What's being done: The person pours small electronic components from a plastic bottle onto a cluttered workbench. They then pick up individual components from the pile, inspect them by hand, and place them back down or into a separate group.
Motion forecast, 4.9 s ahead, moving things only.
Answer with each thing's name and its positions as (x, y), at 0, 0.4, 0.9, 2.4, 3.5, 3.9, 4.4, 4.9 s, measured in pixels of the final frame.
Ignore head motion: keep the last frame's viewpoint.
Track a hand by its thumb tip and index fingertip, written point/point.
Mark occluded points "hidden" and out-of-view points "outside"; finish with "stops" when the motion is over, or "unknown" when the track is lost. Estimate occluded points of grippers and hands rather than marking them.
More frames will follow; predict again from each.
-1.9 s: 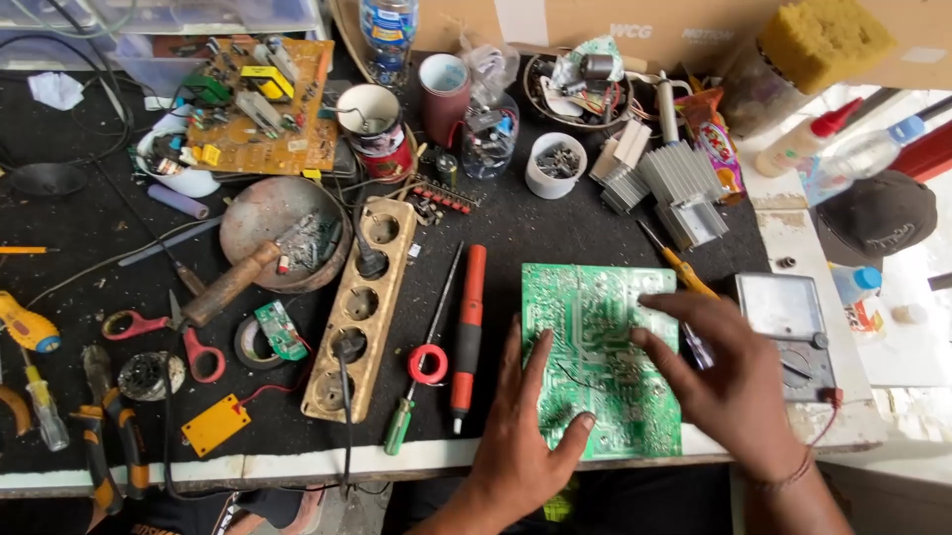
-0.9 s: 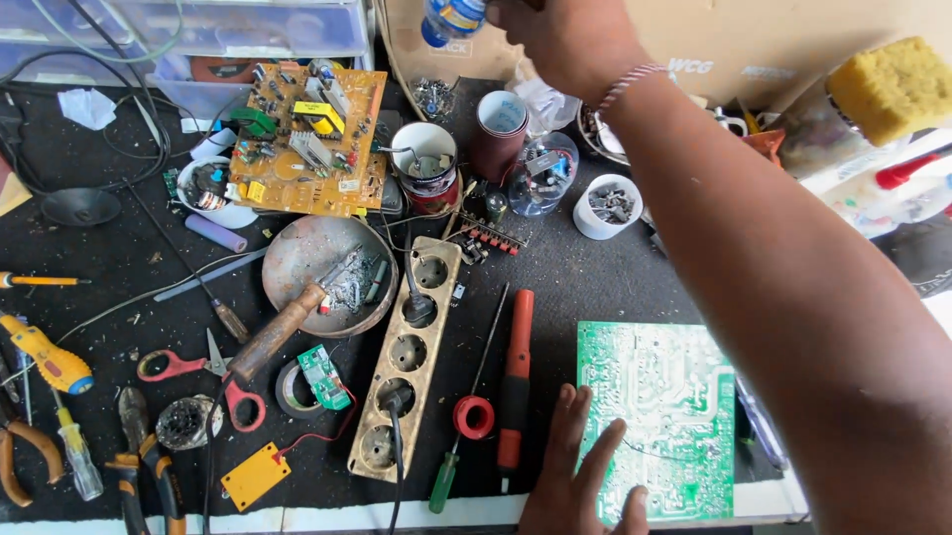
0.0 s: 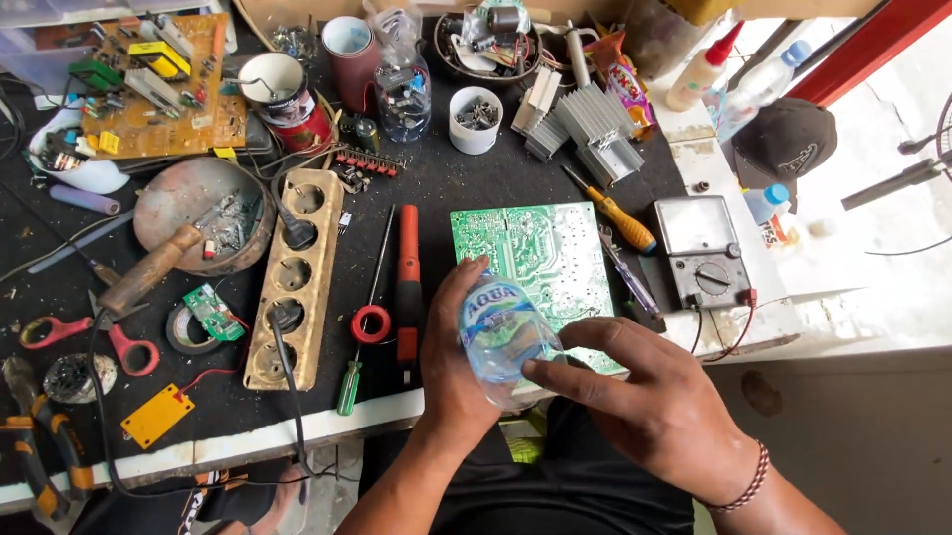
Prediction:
clear plastic bottle with blue cap and label: (506, 336) (489, 328) (476, 318) (477, 327) (533, 364) (572, 307) (543, 243) (454, 233)
large green circuit board: (538, 290) (538, 290) (537, 297) (590, 202) (577, 222) stops
pile of small electronic components: hidden (489, 312) (476, 308) (476, 325) (543, 360) (579, 314) hidden hidden
left hand: (538, 336)/(472, 269) (525, 331)/(463, 263) (508, 322)/(440, 259) (502, 350)/(450, 280) (583, 397)/(536, 313) (494, 354)/(478, 301) (472, 343)/(424, 272) (467, 339)/(404, 274)
right hand: (588, 372)/(535, 369) (574, 360)/(582, 294) (581, 300)/(612, 278) (655, 211)/(652, 188) (587, 352)/(577, 365) (628, 311)/(599, 297) (610, 244)/(587, 239) (460, 236)/(444, 189)

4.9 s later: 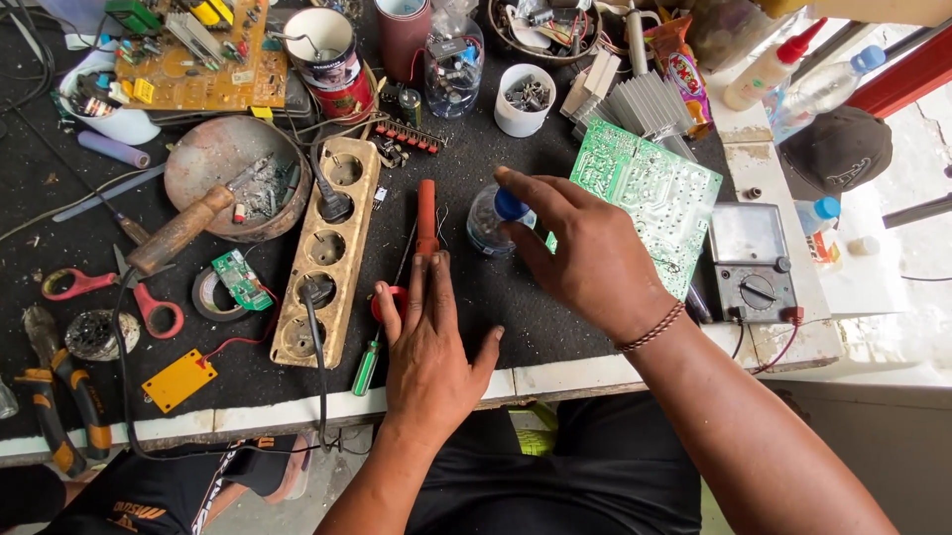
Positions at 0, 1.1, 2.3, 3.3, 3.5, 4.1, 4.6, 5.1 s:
clear plastic bottle with blue cap and label: (500, 218) (561, 155) (530, 140) stops
left hand: (498, 330)/(440, 257) (500, 335)/(454, 266) (492, 330)/(468, 277) (489, 294)/(483, 265) (484, 290)/(476, 260) (483, 288)/(473, 261) (482, 285)/(474, 262) (467, 283)/(468, 264)
right hand: (508, 223)/(497, 171) (595, 150)/(617, 82) (499, 253)/(474, 221) (518, 326)/(514, 312) (516, 324)/(518, 291) (501, 310)/(508, 275) stops

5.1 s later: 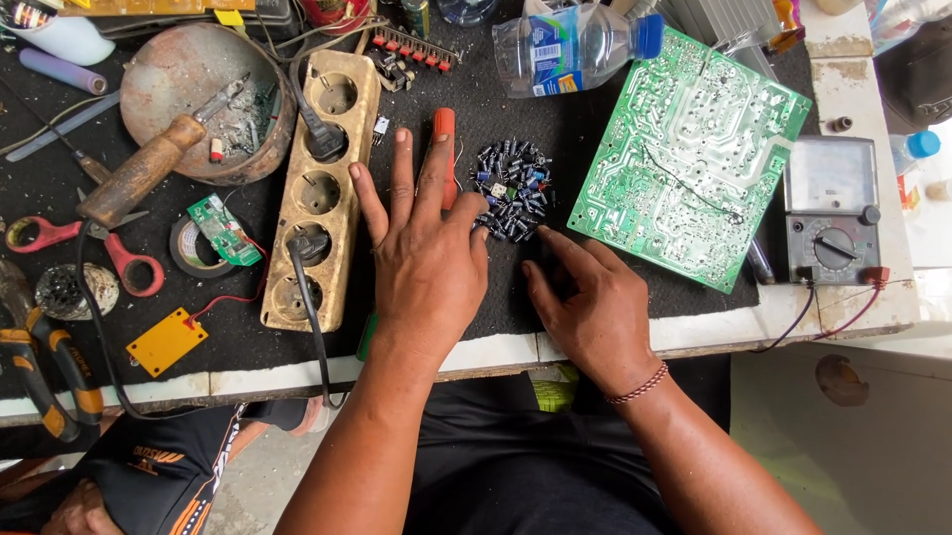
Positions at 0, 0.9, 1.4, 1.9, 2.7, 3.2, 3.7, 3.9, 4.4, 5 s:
small black capacitor: hidden hidden hidden (530, 244) (544, 295) stops
left hand: (485, 240)/(486, 217) (501, 257)/(506, 228) (506, 258)/(522, 225) (520, 243)/(519, 245) (539, 291)/(537, 293) (532, 287)/(534, 289) (524, 288)/(528, 287) stops
right hand: (530, 267)/(541, 228) (534, 272)/(535, 251) (534, 272)/(541, 244) (536, 267)/(542, 239) (555, 293)/(545, 278) (558, 304)/(551, 268) (554, 299)/(543, 289) stops

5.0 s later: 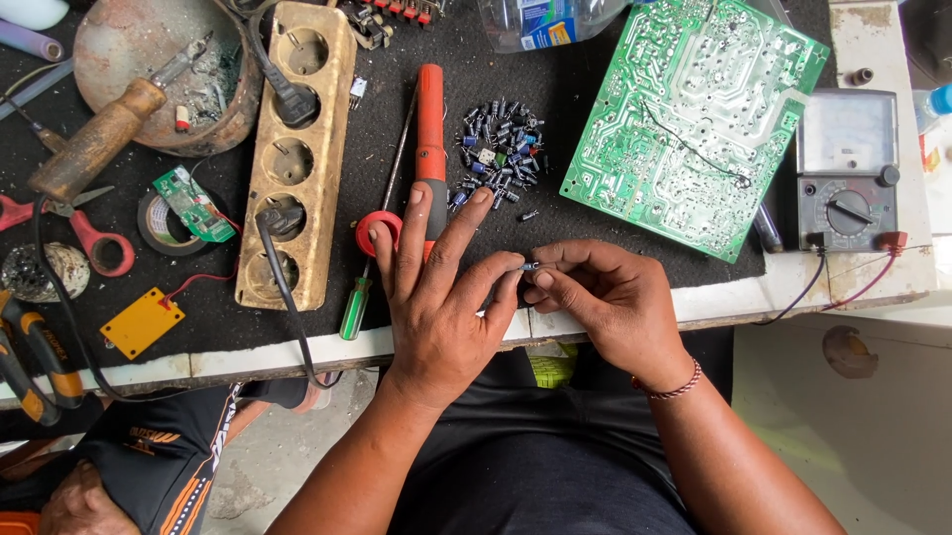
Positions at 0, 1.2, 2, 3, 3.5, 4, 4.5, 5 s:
small blue capacitor: hidden hidden (454, 203) (551, 268) stops
left hand: (509, 259)/(517, 263) (496, 244)/(472, 205) (456, 222)/(457, 196) (547, 273)/(557, 251) (550, 271)/(552, 249) (552, 267)/(554, 247) (549, 266)/(555, 246) (470, 224)/(487, 194)
right hand: (542, 279)/(534, 257) (541, 271)/(540, 244) (545, 274)/(542, 247) (557, 273)/(558, 257) (563, 268)/(562, 260) (561, 267)/(559, 252) stops

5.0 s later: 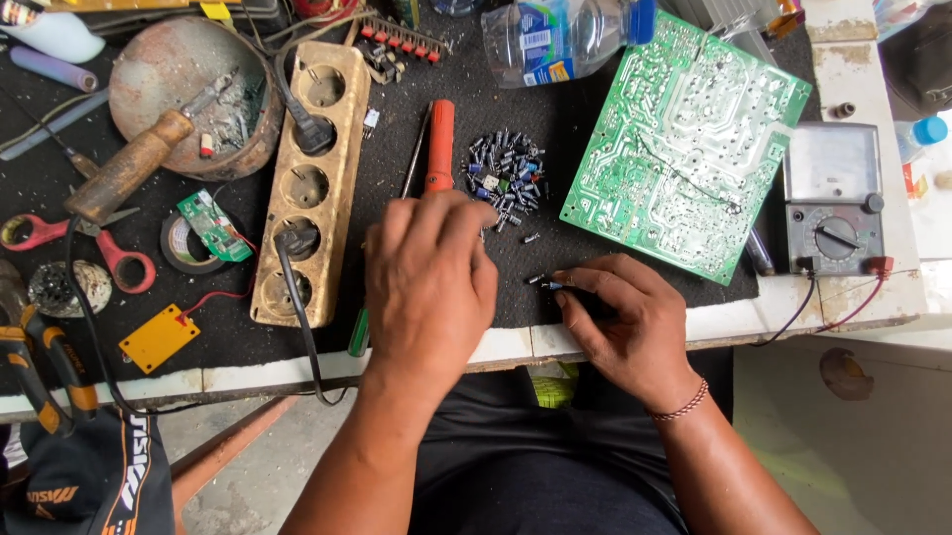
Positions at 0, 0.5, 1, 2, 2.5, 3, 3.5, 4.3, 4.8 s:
pile of small electronic components: (506, 175) (506, 175) (506, 175) (509, 170) (509, 165) (513, 163) (517, 158) (508, 175) (508, 175)
left hand: (476, 247)/(492, 219) (479, 197)/(496, 189) (483, 205)/(491, 199) (515, 257)/(531, 203) (523, 269)/(514, 185) (524, 246)/(507, 161) (510, 214)/(499, 152) (499, 150)/(510, 116) (516, 219)/(527, 187)

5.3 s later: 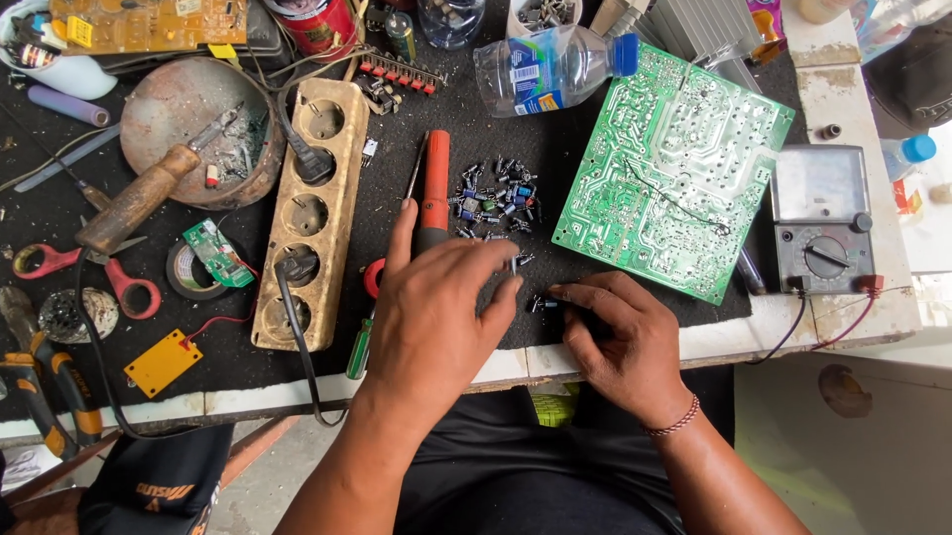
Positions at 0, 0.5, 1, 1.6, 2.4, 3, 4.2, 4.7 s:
small black capacitor: (513, 266) (518, 308) (518, 308) hidden hidden hidden hidden hidden
left hand: (515, 278)/(513, 253) (529, 327)/(518, 291) (505, 267)/(510, 250) (555, 308)/(564, 295) (553, 307)/(557, 284) (553, 304)/(556, 290) (559, 310)/(560, 302) (559, 310)/(559, 296)

